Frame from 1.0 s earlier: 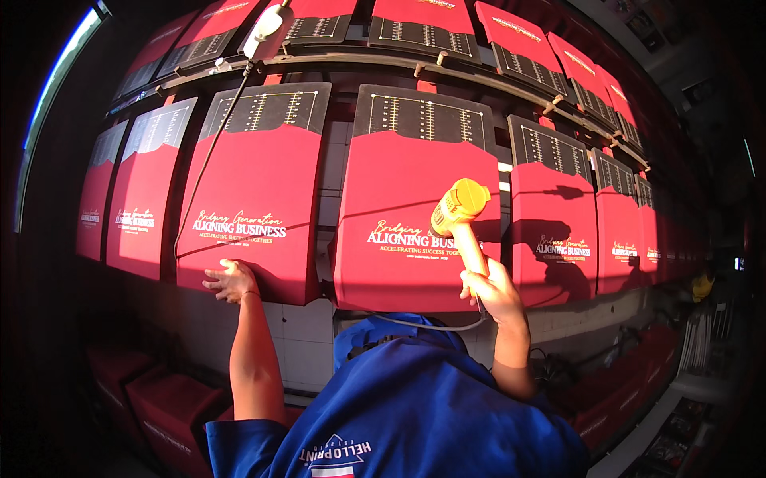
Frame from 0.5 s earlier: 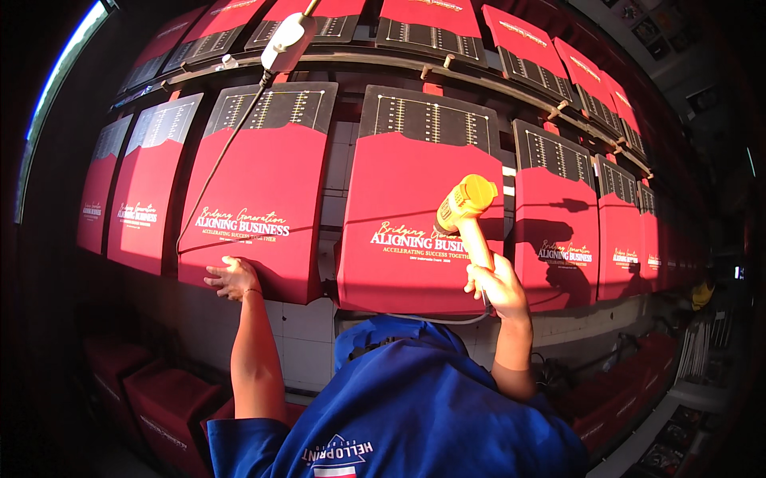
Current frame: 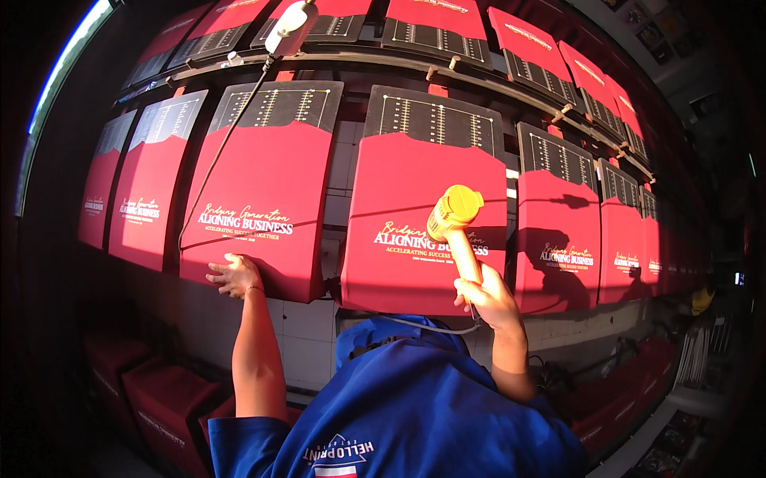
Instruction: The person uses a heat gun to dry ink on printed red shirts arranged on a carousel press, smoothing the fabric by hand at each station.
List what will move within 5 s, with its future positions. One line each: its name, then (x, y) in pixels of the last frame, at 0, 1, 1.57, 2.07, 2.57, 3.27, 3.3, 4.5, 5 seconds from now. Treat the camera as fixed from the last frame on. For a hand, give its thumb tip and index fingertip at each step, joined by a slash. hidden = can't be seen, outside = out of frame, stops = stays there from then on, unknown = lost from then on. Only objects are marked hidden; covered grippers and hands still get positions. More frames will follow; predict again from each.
yellow heat gun: (456, 221) (438, 218) (433, 218) (427, 210) (416, 210) (397, 215) (397, 215) (408, 236) (416, 238)
left hand: (228, 254)/(210, 266) (228, 255)/(210, 266) (230, 255)/(211, 266) (232, 257)/(212, 263) (237, 266)/(217, 264) stops
right hand: (458, 282)/(457, 280) (454, 275)/(452, 278) (448, 278)/(445, 279) (434, 269)/(433, 269) (415, 270)/(417, 271) (395, 278)/(396, 273) (394, 278)/(396, 273) (407, 296)/(409, 287) (412, 300)/(415, 295)

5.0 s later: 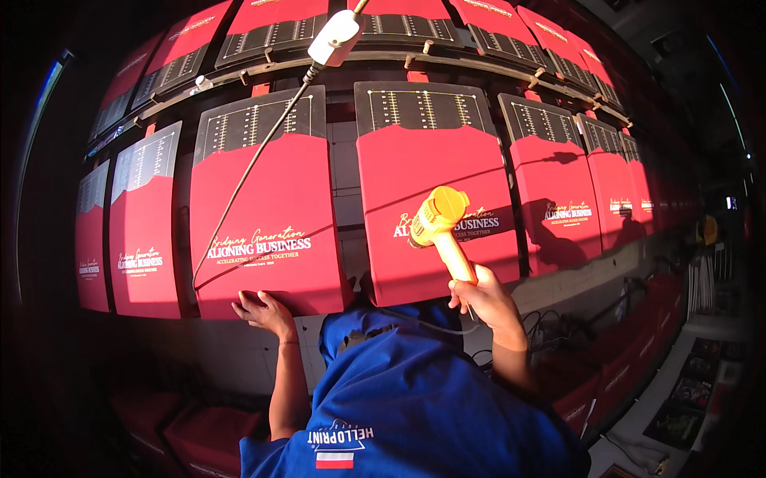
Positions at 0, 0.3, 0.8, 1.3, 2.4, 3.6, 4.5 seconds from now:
yellow heat gun: (440, 226) (454, 222) (470, 219) (485, 221) (515, 223) (523, 229) (297, 216)
left hand: (259, 291)/(238, 294) (259, 290)/(238, 293) (271, 286)/(240, 287) (410, 237)/(394, 211) (425, 259)/(415, 229) (371, 249)/(357, 223) (94, 344)/(104, 354)
right hand: (450, 284)/(450, 279) (457, 281)/(458, 276) (475, 277)/(474, 273) (491, 276)/(488, 271) (513, 273)/(513, 274) (517, 266)/(511, 267) (303, 271)/(309, 273)

